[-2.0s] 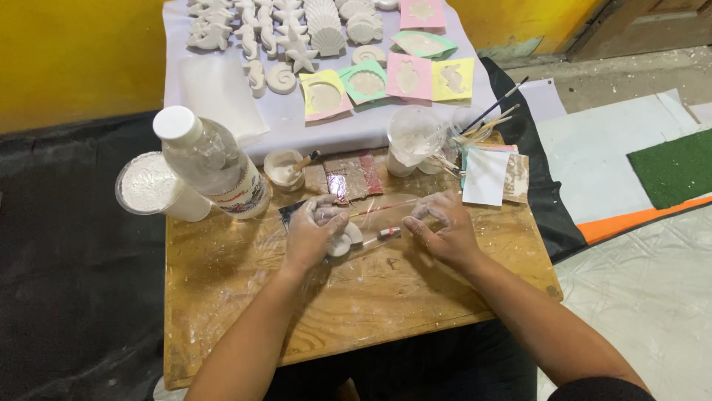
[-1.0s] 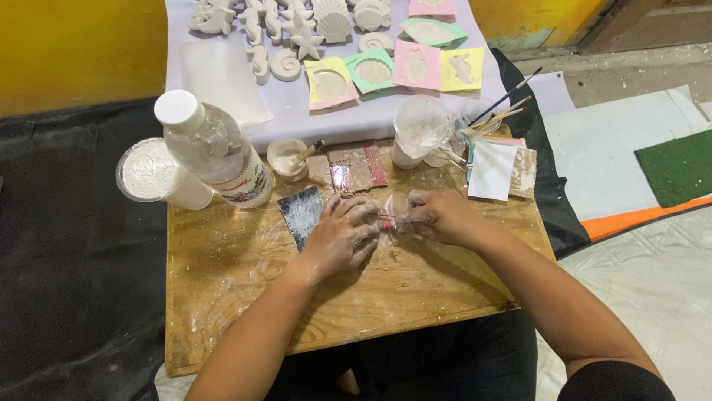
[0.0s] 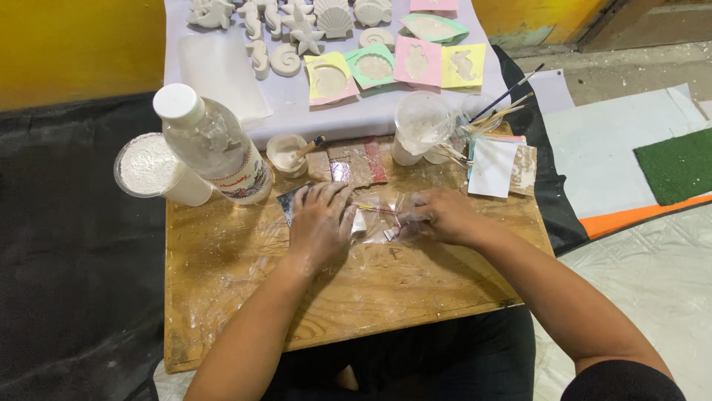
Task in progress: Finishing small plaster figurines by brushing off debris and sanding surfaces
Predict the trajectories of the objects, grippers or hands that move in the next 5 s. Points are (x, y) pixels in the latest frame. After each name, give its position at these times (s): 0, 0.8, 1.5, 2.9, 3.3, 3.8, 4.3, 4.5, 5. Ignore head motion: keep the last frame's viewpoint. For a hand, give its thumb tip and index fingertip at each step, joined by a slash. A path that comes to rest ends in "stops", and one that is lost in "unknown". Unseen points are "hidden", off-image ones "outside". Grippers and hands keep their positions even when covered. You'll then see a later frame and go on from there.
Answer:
clear plastic bag packed with a plaster shell, brush and paint: (376, 221) (375, 217) (392, 200) (343, 184) (344, 183) (351, 180) (348, 183) (356, 184) (367, 185)
left hand: (356, 209)/(351, 192) (349, 208)/(342, 198) (378, 241)/(372, 210) (342, 187)/(343, 190) (354, 195)/(349, 180) (351, 199)/(350, 185) (342, 197)/(341, 186) (346, 202)/(347, 179) (354, 198)/(347, 186)
right hand: (414, 229)/(419, 224) (415, 203)/(414, 201) (386, 185)/(385, 188) (358, 220)/(358, 206) (359, 206)/(357, 191) (376, 185)/(370, 172) (359, 205)/(364, 177) (363, 220)/(366, 194) (365, 211)/(374, 168)

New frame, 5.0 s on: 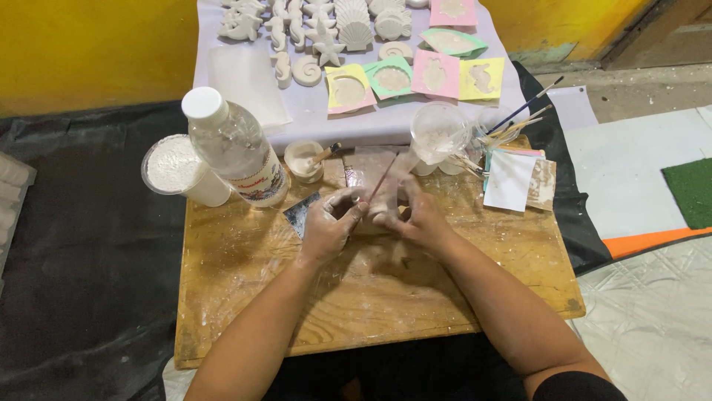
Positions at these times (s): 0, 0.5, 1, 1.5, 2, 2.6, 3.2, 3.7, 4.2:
clear plastic bag packed with a plaster shell, brush and paint: (380, 193) (382, 198) (386, 206) (395, 205) (395, 204) (391, 204) (389, 205) (386, 197) (376, 188)
left hand: (368, 204)/(361, 192) (367, 213)/(367, 197) (391, 250)/(374, 192) (383, 244)/(369, 229) (374, 233)/(373, 226) (376, 221)/(369, 214) (367, 212)/(372, 208) (363, 214)/(362, 217) (351, 198)/(363, 200)
right hand: (378, 218)/(389, 176) (410, 187)/(414, 184) (407, 178)/(418, 187) (396, 202)/(421, 196) (404, 192)/(423, 185) (397, 187)/(422, 181) (396, 189)/(417, 182) (402, 187)/(425, 186) (399, 205)/(440, 153)

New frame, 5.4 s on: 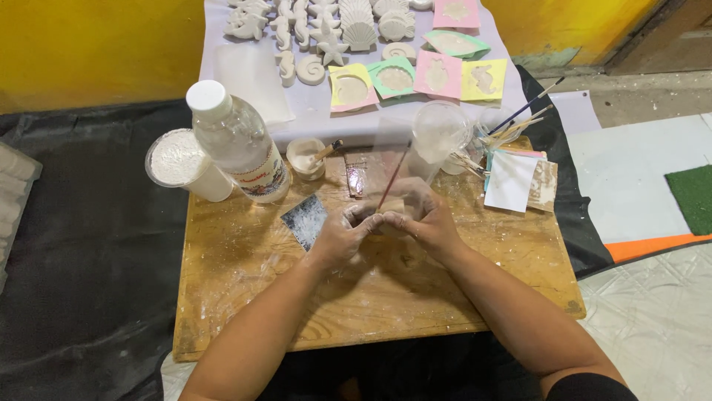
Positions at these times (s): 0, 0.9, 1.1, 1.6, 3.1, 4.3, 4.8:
clear plastic bag packed with a plaster shell, brush and paint: (395, 178) (407, 189) (414, 189) (412, 189) (387, 209) (382, 212) (392, 211)
left hand: (383, 217)/(387, 204) (383, 233)/(387, 212) (386, 222)/(380, 198) (378, 213)/(381, 200) (383, 218)/(382, 217) (377, 213)/(371, 206) (406, 198)/(396, 192)
right hand: (381, 216)/(387, 190) (385, 216)/(386, 196) (390, 201)/(392, 192) (382, 198)/(394, 184) (394, 192)/(400, 186) (396, 221)/(402, 222) (395, 226)/(401, 228)

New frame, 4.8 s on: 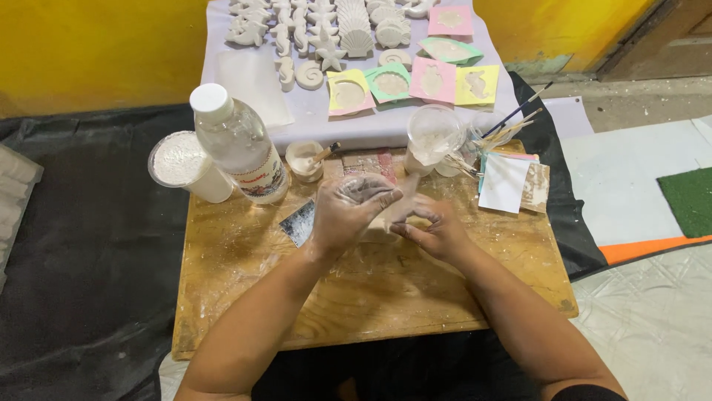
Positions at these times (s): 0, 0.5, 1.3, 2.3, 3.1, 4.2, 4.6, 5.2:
clear plastic bag packed with a plaster shell, brush and paint: (389, 209) (395, 205) (390, 191) (374, 195) (258, 251) (233, 247) (221, 257) (231, 257)
dusty black sanding block: (299, 225) (299, 225) (299, 225) (299, 225) (299, 225) (299, 225) (323, 218) (316, 217)
left hand: (402, 196)/(393, 190) (407, 189)/(398, 183) (382, 216)/(379, 216) (356, 197)/(355, 206) (221, 247)/(220, 250) (200, 242)/(203, 240) (277, 222)/(265, 216) (393, 179)/(388, 176)
right hand: (392, 225)/(398, 226) (407, 203)/(407, 206) (383, 224)/(389, 213) (377, 238)/(381, 222) (259, 295)/(266, 279) (240, 291)/(248, 253) (316, 256)/(316, 243) (417, 209)/(418, 203)

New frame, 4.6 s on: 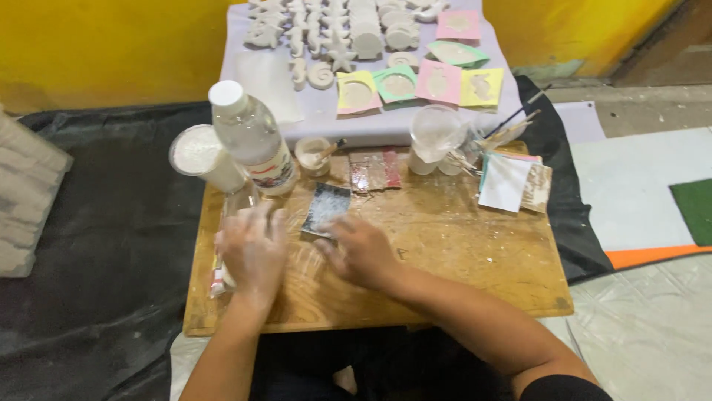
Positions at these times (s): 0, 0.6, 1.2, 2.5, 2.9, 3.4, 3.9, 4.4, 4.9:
empty clear plastic bag: hidden hidden hidden (262, 78) (319, 70) (405, 226) (392, 219) (393, 226) (397, 236)
left hand: (283, 211)/(272, 205) (394, 174)/(390, 172) (378, 169)/(375, 167) (355, 165)/(352, 175) (338, 169)/(367, 164) (382, 172)/(388, 176) (369, 183)/(374, 168) (374, 182)/(374, 168) (394, 197)/(394, 175)
right hand: (318, 244)/(319, 232) (418, 205)/(419, 199) (384, 184)/(382, 173) (284, 84)/(300, 84) (329, 100)/(337, 102) (431, 257)/(431, 243) (398, 276)/(398, 248) (392, 268)/(388, 249) (395, 290)/(396, 279)

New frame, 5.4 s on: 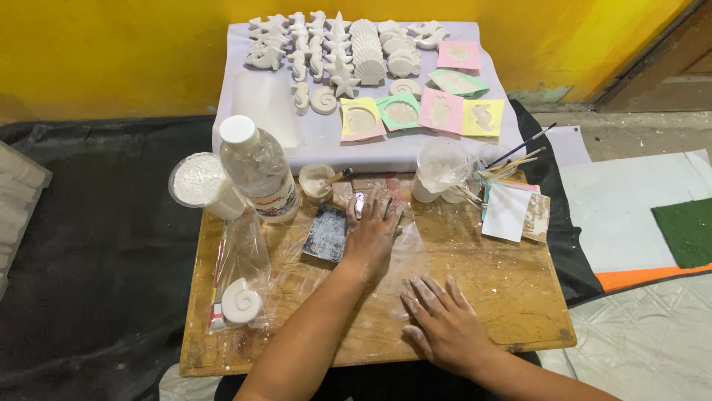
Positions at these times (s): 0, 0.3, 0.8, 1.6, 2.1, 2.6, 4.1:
white plaster spiral shell: (323, 100) (323, 100) (323, 100) (316, 97) (313, 97) (319, 112) (370, 199)
left hand: (386, 234)/(403, 205) (376, 241)/(401, 203) (412, 253)/(414, 226) (399, 242)/(405, 234) (410, 261)/(424, 243) (435, 270)/(432, 260) (365, 189)/(366, 198)
right hand: (403, 330)/(403, 295) (417, 322)/(421, 308) (401, 244)/(405, 235) (318, 111)/(323, 89) (319, 117)/(307, 79) (321, 93)/(335, 100) (402, 248)/(424, 234)

